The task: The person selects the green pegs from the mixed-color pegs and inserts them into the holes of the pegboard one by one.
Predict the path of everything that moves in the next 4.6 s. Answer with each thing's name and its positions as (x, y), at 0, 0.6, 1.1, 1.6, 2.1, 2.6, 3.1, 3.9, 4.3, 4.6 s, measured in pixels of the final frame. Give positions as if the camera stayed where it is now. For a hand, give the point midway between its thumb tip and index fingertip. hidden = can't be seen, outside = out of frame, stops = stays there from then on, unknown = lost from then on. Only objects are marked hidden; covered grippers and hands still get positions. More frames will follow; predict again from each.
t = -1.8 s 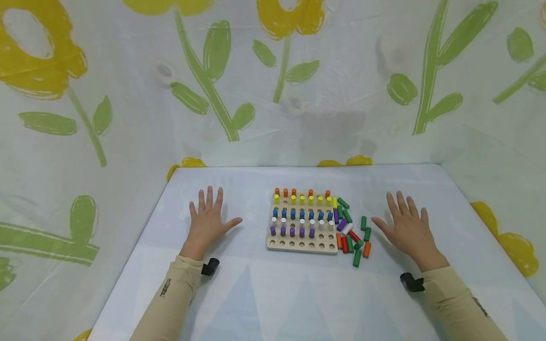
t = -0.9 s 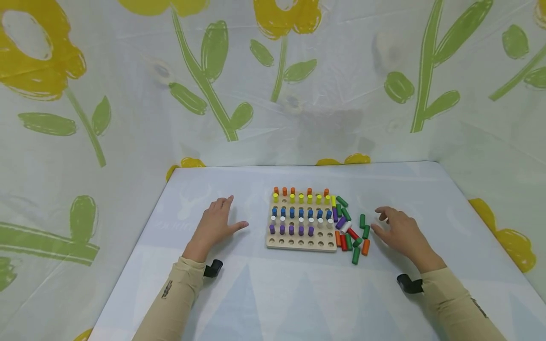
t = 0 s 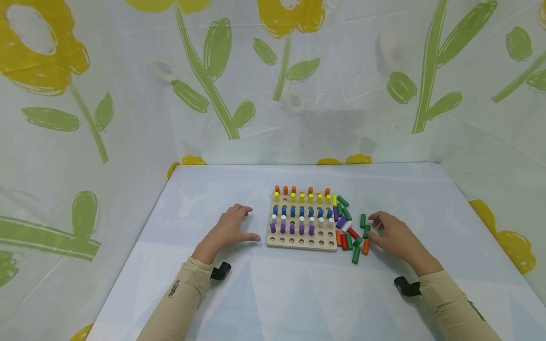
left hand: (254, 225) (265, 229) (269, 229) stops

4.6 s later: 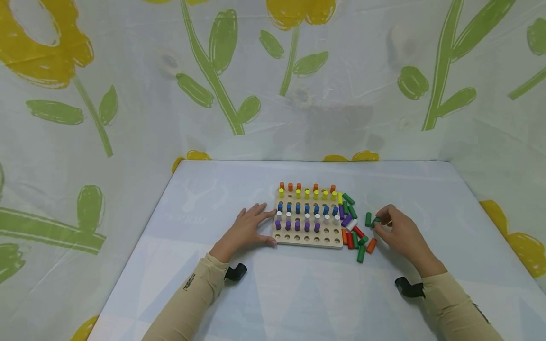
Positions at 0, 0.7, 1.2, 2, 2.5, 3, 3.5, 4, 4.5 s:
green wooden peg: (375, 222) (370, 216) (360, 218) (348, 222) (340, 227) (331, 229) (326, 231) (318, 232) (311, 232)
right hand: (376, 222) (371, 218) (360, 219) (346, 224) (339, 228) (331, 230) (324, 233) (316, 235) (309, 235)

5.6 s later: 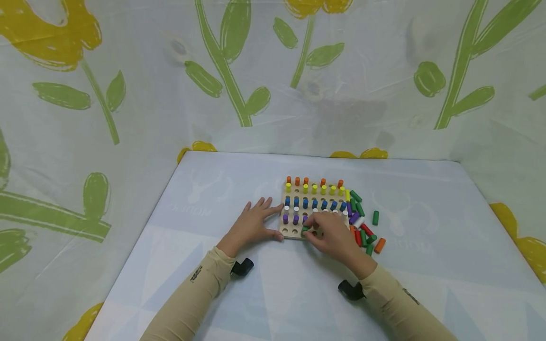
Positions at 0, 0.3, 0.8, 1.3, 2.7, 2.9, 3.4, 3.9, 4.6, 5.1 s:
green wooden peg: (305, 229) (301, 230) (293, 230) (287, 230) stops
right hand: (302, 231) (298, 232) (291, 232) (286, 230) (288, 230) (290, 231) (295, 232) (300, 232) (306, 232) (312, 232)

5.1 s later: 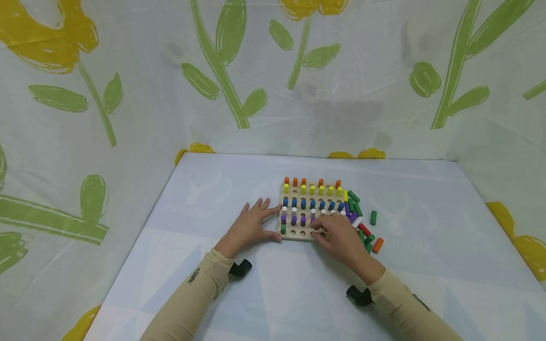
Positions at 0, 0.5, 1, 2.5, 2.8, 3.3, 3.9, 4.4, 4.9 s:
right hand: (309, 233) (316, 235) (322, 235) (345, 234) (351, 236) (357, 237) (365, 239) stops

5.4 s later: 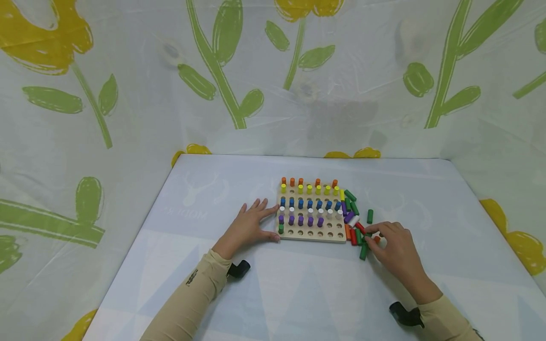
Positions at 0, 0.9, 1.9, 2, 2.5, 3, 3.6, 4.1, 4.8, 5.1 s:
green wooden peg: (368, 235) (357, 233) (338, 233) (336, 233) (327, 231) (318, 231) (311, 233) (304, 231) (298, 230) (295, 229)
right hand: (365, 237) (352, 235) (335, 234) (334, 234) (324, 234) (314, 235) (307, 234) (301, 233) (293, 232) (291, 232)

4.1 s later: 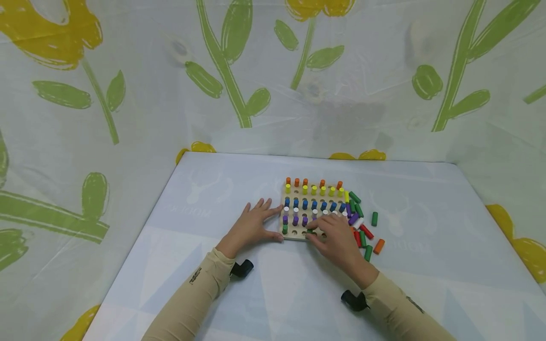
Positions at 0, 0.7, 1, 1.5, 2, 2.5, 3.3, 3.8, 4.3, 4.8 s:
green wooden peg: (309, 232) (302, 231) (300, 230) (296, 229) stops
right hand: (306, 234) (298, 233) (296, 233) (292, 231) (291, 231) (292, 231) (301, 233) (307, 234) (315, 236) (324, 237)

